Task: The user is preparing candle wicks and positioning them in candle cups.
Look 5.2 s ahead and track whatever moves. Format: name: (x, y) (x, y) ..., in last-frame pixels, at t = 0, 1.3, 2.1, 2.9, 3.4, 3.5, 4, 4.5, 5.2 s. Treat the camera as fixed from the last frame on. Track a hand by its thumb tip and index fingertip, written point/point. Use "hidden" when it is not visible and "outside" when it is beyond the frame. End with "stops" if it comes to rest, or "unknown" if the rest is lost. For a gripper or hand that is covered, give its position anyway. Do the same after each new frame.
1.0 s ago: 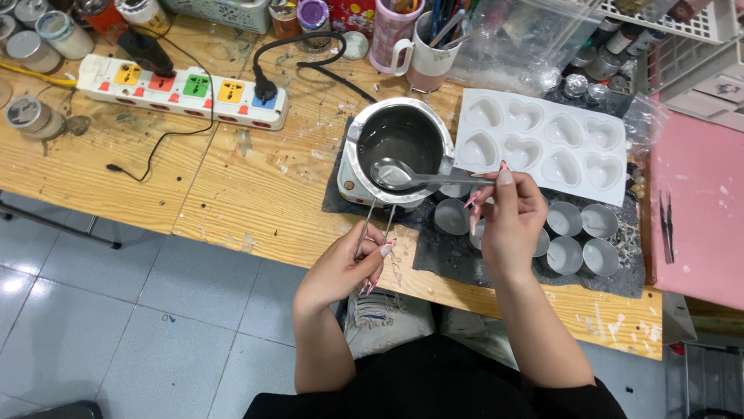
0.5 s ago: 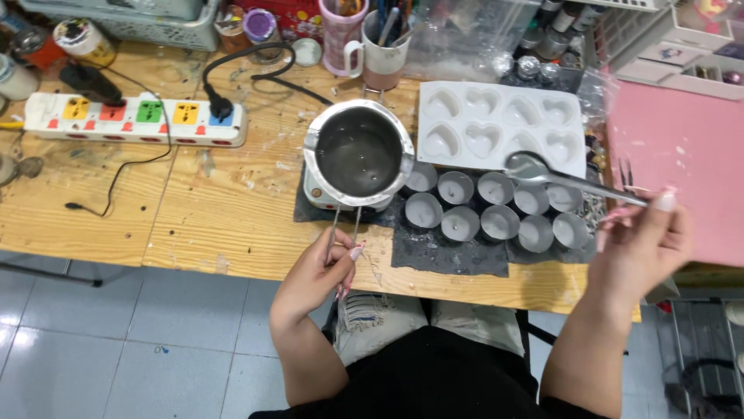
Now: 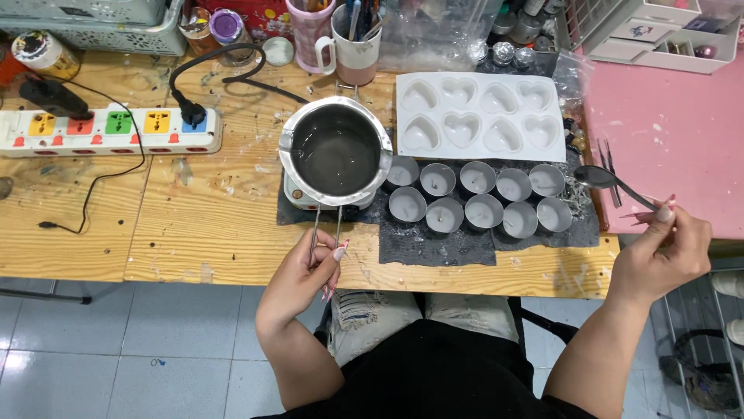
metal spoon: (625, 189) (367, 156) (358, 178) (367, 170) (370, 143) (374, 137) (357, 151) (366, 160) (366, 160)
steel melting pot with wire handle: (336, 150) (333, 154) (334, 154) (332, 154) (330, 153) (330, 153) (320, 150) stops
left hand: (339, 253)/(335, 252) (342, 258)/(335, 256) (341, 258)/(336, 255) (342, 255)/(336, 254) (341, 255)/(335, 252) (341, 256)/(336, 254) (344, 242)/(343, 245) (343, 250)/(348, 241) (424, 262)/(417, 253)
right hand: (666, 212)/(654, 210) (430, 140)/(416, 150) (389, 186)/(389, 182) (400, 170)/(399, 171) (435, 132)/(422, 139) (443, 128)/(430, 133) (390, 160)/(380, 150) (481, 171)/(481, 146) (429, 242)/(452, 204)

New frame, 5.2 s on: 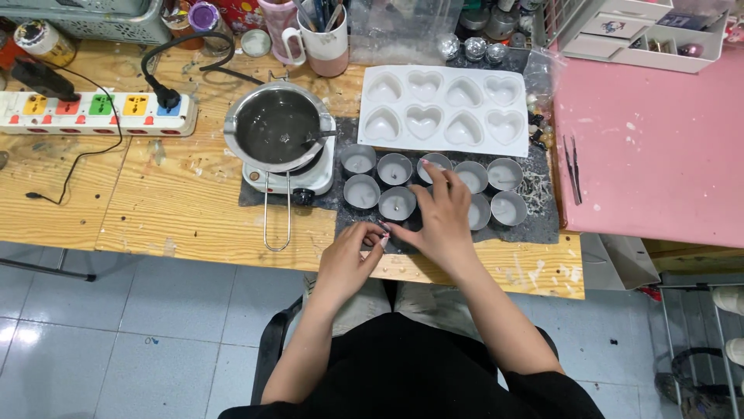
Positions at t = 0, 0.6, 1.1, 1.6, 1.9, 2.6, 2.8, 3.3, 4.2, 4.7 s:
metal spoon: (320, 135) (320, 135) (320, 135) (318, 137) (317, 139) (314, 142) (309, 135) (309, 112) (314, 107) (315, 115)
gray tealight cup with wick: (398, 204) (406, 214) (376, 187) (255, 132) (254, 138) (181, 148) stops
left hand: (383, 244)/(379, 235) (372, 215)/(392, 208) (358, 200)/(390, 189) (343, 228)/(361, 228) (314, 224)/(338, 225) (299, 210)/(328, 206) (302, 201)/(324, 207) (301, 213)/(327, 214) (306, 216)/(330, 213) (306, 217)/(331, 214)
right hand: (390, 226)/(413, 189) (410, 237)/(422, 192) (385, 214)/(395, 159) (290, 157)/(292, 106) (295, 158)/(300, 112) (331, 148)/(337, 136) (325, 124)/(331, 117) (329, 99)/(327, 97) (358, 80)/(349, 89) (329, 109)/(326, 105)

